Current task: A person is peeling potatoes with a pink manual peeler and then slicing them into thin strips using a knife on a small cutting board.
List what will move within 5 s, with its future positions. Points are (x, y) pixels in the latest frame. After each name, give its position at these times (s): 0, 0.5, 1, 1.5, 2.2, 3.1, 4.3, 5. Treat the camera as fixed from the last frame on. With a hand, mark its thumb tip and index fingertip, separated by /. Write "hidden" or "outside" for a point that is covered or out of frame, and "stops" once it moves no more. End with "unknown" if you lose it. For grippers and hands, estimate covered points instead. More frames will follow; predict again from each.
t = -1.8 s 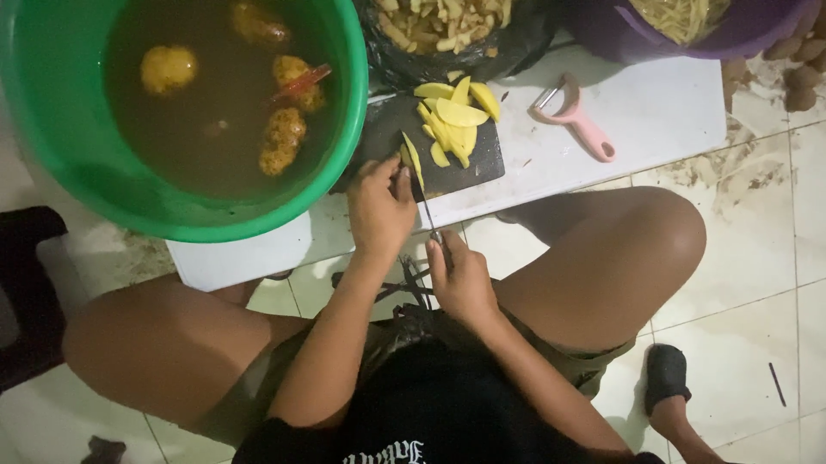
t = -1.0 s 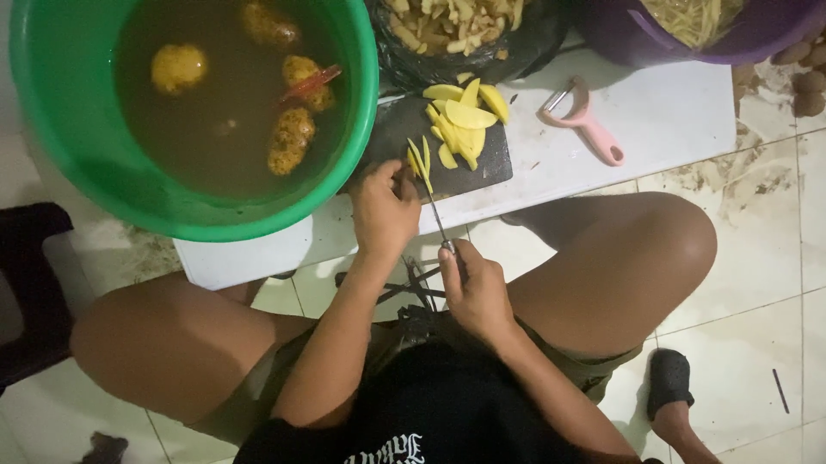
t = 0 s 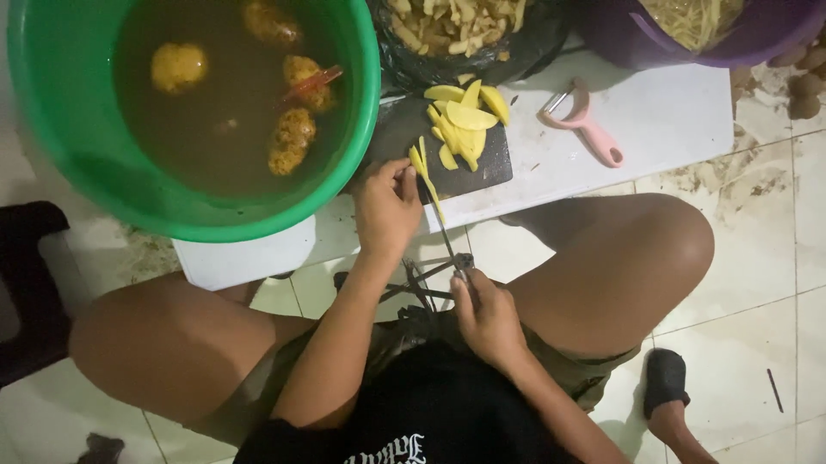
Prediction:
kitchen knife: (445, 236) (464, 209) (487, 194) (529, 189) (577, 181) (581, 179) (459, 208) (435, 215)
peeled potato wedge: (416, 162) (430, 164) (428, 159) (436, 160) hidden hidden hidden hidden
peeled potato wedge: (496, 103) (496, 103) (496, 103) (496, 103) (496, 103) (534, 105) (401, 159) (407, 164)
pile of yellow potato slices: (461, 125) (461, 125) (466, 127) (476, 125) (477, 117) (454, 133) stops
left hand: (409, 173)/(408, 166) (419, 159)/(414, 149) (426, 164)/(420, 165) (450, 154)/(443, 134) (456, 117)/(466, 114) (526, 99)/(527, 100) (411, 163)/(400, 147) (407, 173)/(401, 164)
right hand: (455, 286)/(456, 281) (465, 255)/(478, 238) (489, 242)/(505, 224) (515, 237)/(527, 217) (556, 232)/(560, 213) (563, 236)/(566, 215) (470, 241)/(469, 234) (447, 253)/(443, 247)

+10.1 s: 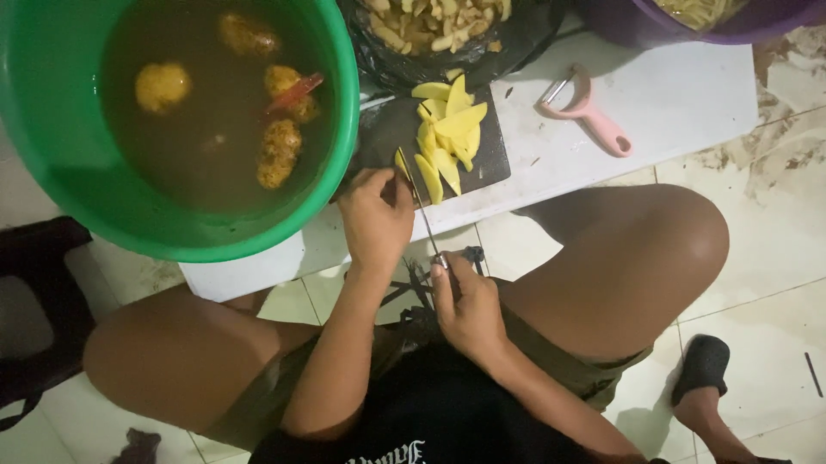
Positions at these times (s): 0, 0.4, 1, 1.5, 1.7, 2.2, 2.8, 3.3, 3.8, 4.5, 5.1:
kitchen knife: (427, 228) (426, 226) (422, 220) (422, 212) (419, 211) (441, 221) (424, 225) (420, 218) (417, 212) (437, 232) (426, 226)
right hand: (436, 271)/(432, 265) (434, 267)/(431, 256) (430, 263)/(428, 252) (428, 248)/(425, 243) (425, 248)/(421, 244) (448, 265)/(446, 261) (432, 266)/(430, 256) (427, 259)/(427, 248) (423, 250)/(425, 241) (445, 278)/(443, 273) (432, 266)/(431, 257)

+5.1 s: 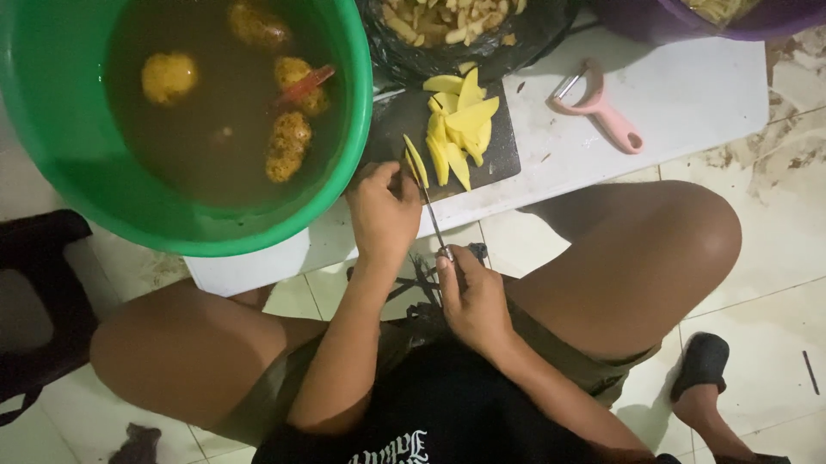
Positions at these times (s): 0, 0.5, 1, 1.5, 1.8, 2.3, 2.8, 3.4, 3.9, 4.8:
kitchen knife: (435, 222) (430, 217) (425, 208) (444, 234) (445, 205) (446, 206) (506, 206) (567, 156) (565, 154) (555, 158)
peeled potato wedge: (412, 162) (409, 159) (408, 157) (411, 168) (408, 151) (410, 147) (399, 146) hidden hidden hidden
left hand: (405, 178)/(399, 167) (403, 178)/(399, 171) (398, 175)/(401, 170) (401, 172)/(404, 168) (401, 168)/(403, 169) (411, 169)/(401, 163) (404, 151)/(390, 142) (425, 142)/(426, 110) (423, 134)/(426, 125) (415, 123)/(417, 87)
right hand: (442, 262)/(440, 253) (437, 258)/(435, 248) (431, 245)/(433, 237) (454, 280)/(458, 268) (448, 248)/(462, 231) (455, 249)/(468, 225) (511, 259)/(526, 236) (561, 222)/(568, 199) (557, 220)/(562, 200) (551, 218)/(559, 198)

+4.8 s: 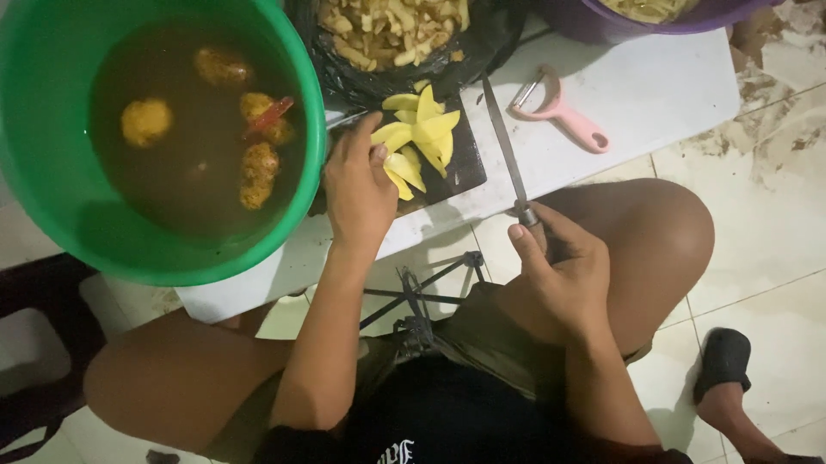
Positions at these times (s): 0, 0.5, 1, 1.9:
pile of yellow potato slices: (417, 139) (419, 139) (428, 134) (434, 143)
left hand: (379, 149)/(377, 117) (382, 163)/(374, 110) (418, 134)/(422, 100) (406, 157)/(409, 147)

